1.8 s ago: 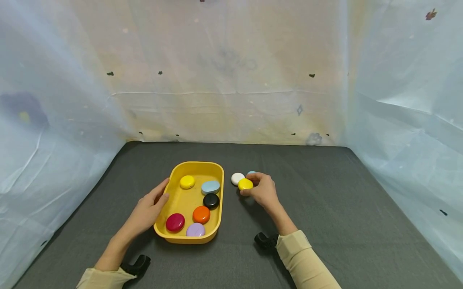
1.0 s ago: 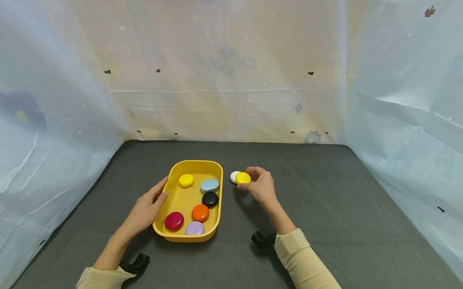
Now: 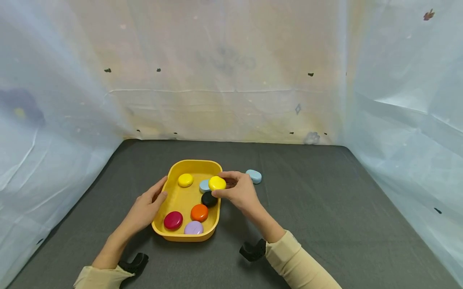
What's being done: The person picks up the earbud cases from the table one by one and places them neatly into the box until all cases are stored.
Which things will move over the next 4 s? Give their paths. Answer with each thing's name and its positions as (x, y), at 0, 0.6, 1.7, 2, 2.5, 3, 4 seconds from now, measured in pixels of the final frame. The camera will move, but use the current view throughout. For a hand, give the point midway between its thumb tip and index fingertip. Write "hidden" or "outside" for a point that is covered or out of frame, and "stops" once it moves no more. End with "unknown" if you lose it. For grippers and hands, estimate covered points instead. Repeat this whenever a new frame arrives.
round yellow earbud case: (217, 184) (204, 192) (183, 208) stops
right hand: (212, 185) (198, 195) (192, 199) (196, 195) (219, 182) (245, 168) (254, 165)

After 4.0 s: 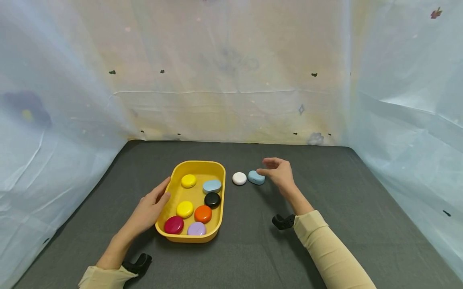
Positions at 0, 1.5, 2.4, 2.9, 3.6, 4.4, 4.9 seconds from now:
light blue oval earbud case: (256, 177) (255, 177) (255, 177) (255, 177) (252, 174) (244, 172) (230, 176)
right hand: (257, 166) (252, 175) (252, 177) (253, 177) (248, 174) (239, 172) (225, 177)

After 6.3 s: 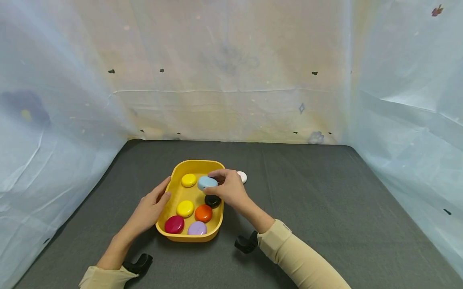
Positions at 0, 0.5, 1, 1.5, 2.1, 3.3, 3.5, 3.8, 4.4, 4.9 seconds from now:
light blue oval earbud case: (208, 184) (188, 192) stops
right hand: (202, 184) (204, 182) (225, 171) (239, 166) (237, 168) (234, 173) (234, 175) stops

